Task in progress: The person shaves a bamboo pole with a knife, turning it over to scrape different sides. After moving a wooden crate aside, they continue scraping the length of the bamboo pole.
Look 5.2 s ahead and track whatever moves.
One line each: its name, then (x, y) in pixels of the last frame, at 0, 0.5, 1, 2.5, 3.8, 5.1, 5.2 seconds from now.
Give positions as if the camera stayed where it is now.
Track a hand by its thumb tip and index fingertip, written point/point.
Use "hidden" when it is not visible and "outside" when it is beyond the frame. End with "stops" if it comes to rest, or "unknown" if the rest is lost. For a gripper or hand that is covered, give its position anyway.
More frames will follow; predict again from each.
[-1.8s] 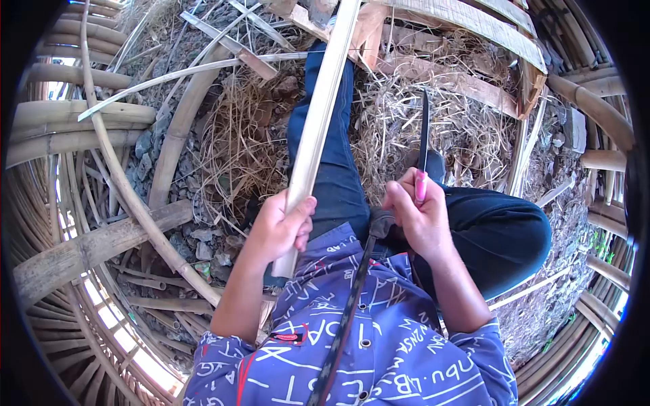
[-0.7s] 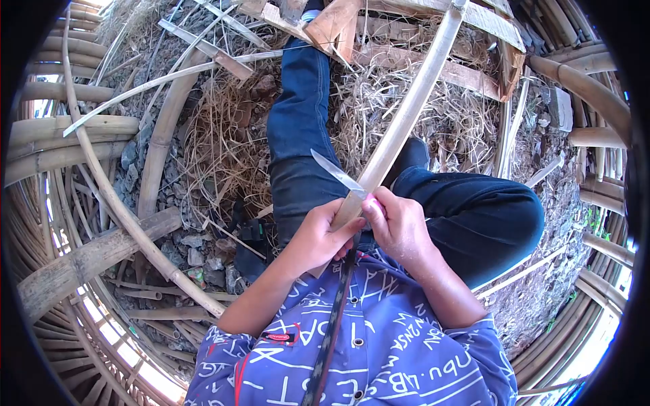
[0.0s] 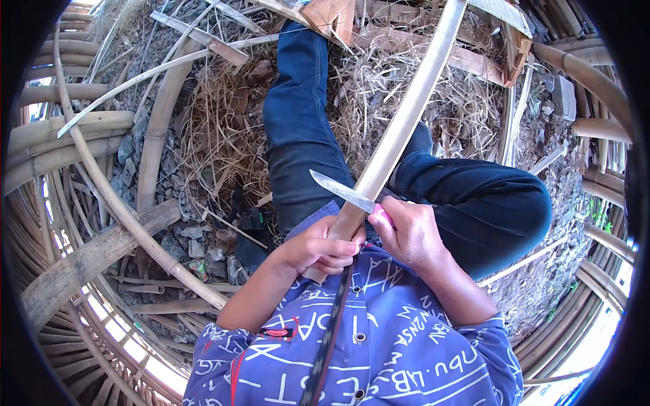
long split bamboo strip: (408, 114) (405, 122) (392, 131) (407, 68) (399, 52) (419, 49) (419, 51)
pink-handled knife: (359, 200) (358, 206) (426, 116) (343, 146) (434, 10) (333, 188) (334, 189)
left hand: (357, 244)/(356, 241) (365, 264)/(352, 241) (347, 290)/(334, 266) (351, 239)/(336, 231) (315, 249)/(297, 246) (363, 234)/(356, 227) (367, 238)/(353, 226)
right hand: (367, 215)/(389, 218) (368, 217)/(395, 214) (431, 137)/(437, 152) (356, 166)/(380, 166) (446, 17)/(459, 38) (344, 202)/(371, 201) (347, 200)/(373, 199)

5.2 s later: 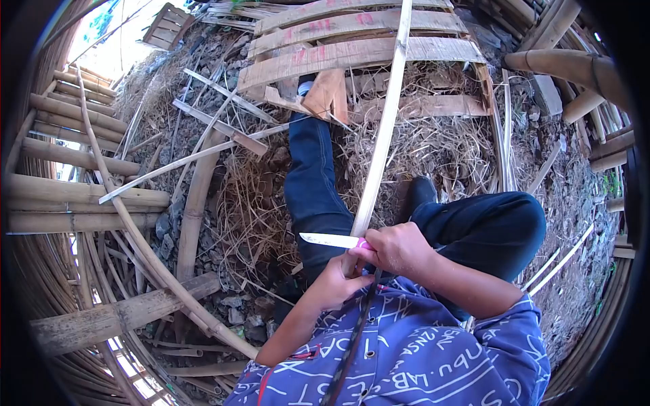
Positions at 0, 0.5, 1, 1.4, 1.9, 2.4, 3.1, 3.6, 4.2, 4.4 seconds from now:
long split bamboo strip: (387, 124) (382, 143) (381, 149) (379, 155) (371, 160) (363, 156) (366, 161) (363, 166) (376, 149) (368, 142)
pink-handled knife: (345, 242) (386, 128) (358, 224) (362, 204) (393, 132) (396, 166) (348, 221) (417, 141) (383, 178) (392, 174)
left hand: (377, 275)/(364, 268) (371, 281)/(358, 272) (374, 278)/(358, 269) (374, 282)/(355, 268) (367, 293)/(349, 278) (335, 241)/(344, 264) (351, 242)/(354, 260) (345, 255)/(351, 276) (368, 237)/(366, 248) (362, 255)/(351, 257)
right hand: (355, 248)/(377, 245) (396, 140)/(405, 154) (369, 232)/(392, 231) (370, 214)/(392, 212) (405, 145)/(410, 152) (403, 172)/(396, 201) (356, 229)/(376, 226) (413, 142)/(417, 163) (373, 196)/(372, 200) (379, 191)/(376, 192)

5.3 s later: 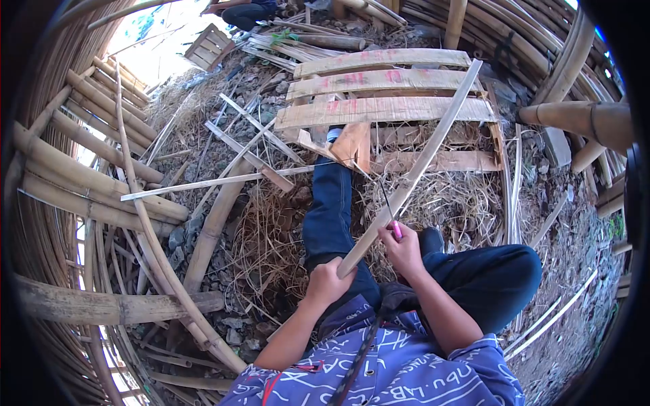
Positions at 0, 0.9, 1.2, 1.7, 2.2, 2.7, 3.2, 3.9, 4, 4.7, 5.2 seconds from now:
long split bamboo strip: (406, 186) (398, 201) (396, 198) (394, 186) (398, 187) (395, 193) (401, 195) (394, 193) (394, 190) (388, 195) (388, 190)
pink-handled knife: (391, 215) (401, 194) (402, 195) (367, 235) (373, 226) (405, 182) (427, 153) (411, 167) (412, 162) (403, 168) (409, 157)
left hand: (357, 268)/(344, 266) (367, 268)/(349, 272) (366, 269)/(347, 274) (364, 262)/(347, 266) (365, 266)/(347, 272) (364, 266)/(346, 271) (353, 278)/(340, 282) (345, 276)/(336, 275) (348, 273)/(339, 272) (335, 281)/(326, 281) (339, 278)/(330, 280)
right hand: (380, 226)/(380, 232) (411, 200)/(427, 205) (410, 201)/(425, 207) (384, 229)/(400, 229) (388, 231)/(402, 229) (410, 190)/(423, 193) (436, 161)/(449, 169) (418, 171)/(433, 182) (418, 167)/(434, 176) (414, 170)/(429, 185) (412, 160)/(430, 172)

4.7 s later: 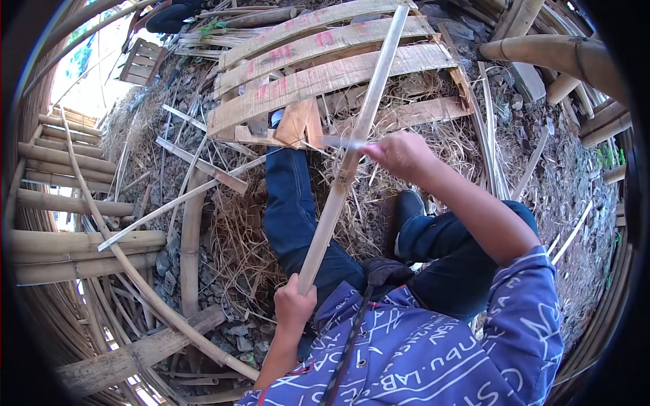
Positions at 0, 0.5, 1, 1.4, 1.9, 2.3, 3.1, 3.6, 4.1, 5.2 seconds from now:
long split bamboo strip: (345, 175) (344, 170) (354, 174) (355, 183) (353, 176) (352, 181) (339, 192) (334, 196) (330, 200) (324, 201)
pink-handled knife: (352, 144) (356, 130) (364, 139) (385, 99) (381, 129) (390, 119) (381, 104) (363, 124) (345, 158) (329, 165)
left hand: (310, 281)/(301, 283) (313, 278)/(305, 281) (317, 285)/(306, 291) (319, 284)/(307, 291) (315, 286)/(305, 294) (309, 297)/(302, 299) (293, 293)/(279, 305) (284, 295)/(273, 306) stops
right hand: (365, 145)/(389, 156) (359, 134)/(386, 141) (374, 143)/(393, 148) (394, 107)/(410, 117) (391, 131)/(415, 132) (400, 122)/(419, 131) (388, 109)/(408, 125) (373, 137)/(392, 144) (355, 162)/(377, 167) (337, 171)/(357, 177)

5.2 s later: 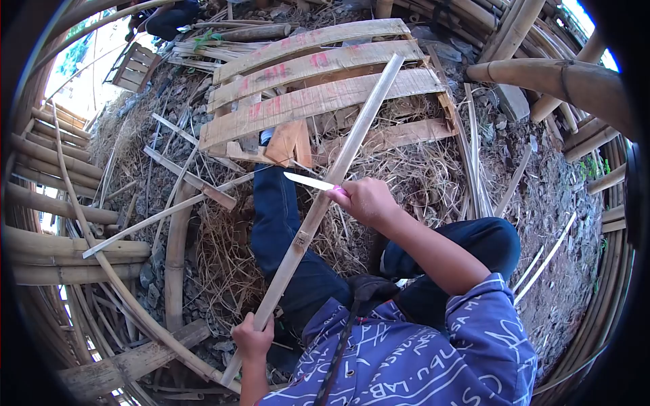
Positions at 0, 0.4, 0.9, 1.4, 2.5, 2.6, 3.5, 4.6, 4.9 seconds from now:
pink-handled knife: (321, 185) (341, 155) (338, 169) (332, 178) (325, 176) (336, 157) (359, 130) (344, 149) (342, 151)
right hand: (329, 191)/(347, 197) (350, 159)/(366, 170) (346, 176)/(363, 182) (339, 187)/(355, 193) (334, 181)/(353, 189) (341, 165)/(359, 174) (365, 138)/(377, 154) (353, 156)/(368, 169) (349, 157)/(366, 170)

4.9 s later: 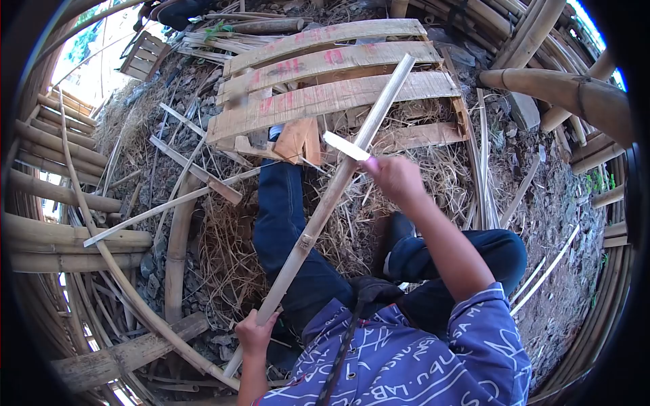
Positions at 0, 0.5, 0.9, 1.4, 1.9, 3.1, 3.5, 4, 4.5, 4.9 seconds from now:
long split bamboo strip: (321, 216) (321, 215) (321, 217) (323, 218) (337, 218) (345, 220) (340, 225) (336, 221) (344, 227) (365, 220)
pink-handled knife: (354, 151) (359, 145) (352, 139) (348, 150) (362, 140) (370, 148) (370, 151) (362, 167) (359, 188) (410, 152)
left hand: (278, 312)/(259, 318) (280, 311)/(259, 318) (281, 312)/(260, 320) (283, 312)/(264, 319) (292, 320)/(296, 327) (301, 334)/(298, 346) (300, 333)/(296, 345) (299, 327)/(297, 339) (304, 327)/(298, 342) (312, 317)/(305, 334)
right hand: (361, 159)/(377, 172) (367, 150)/(381, 163) (360, 145)/(373, 154) (356, 161)/(371, 170) (370, 149)/(387, 159) (378, 158)/(396, 169) (380, 160)/(394, 172) (373, 172)/(384, 186) (372, 193)/(388, 203) (421, 163)/(428, 178)

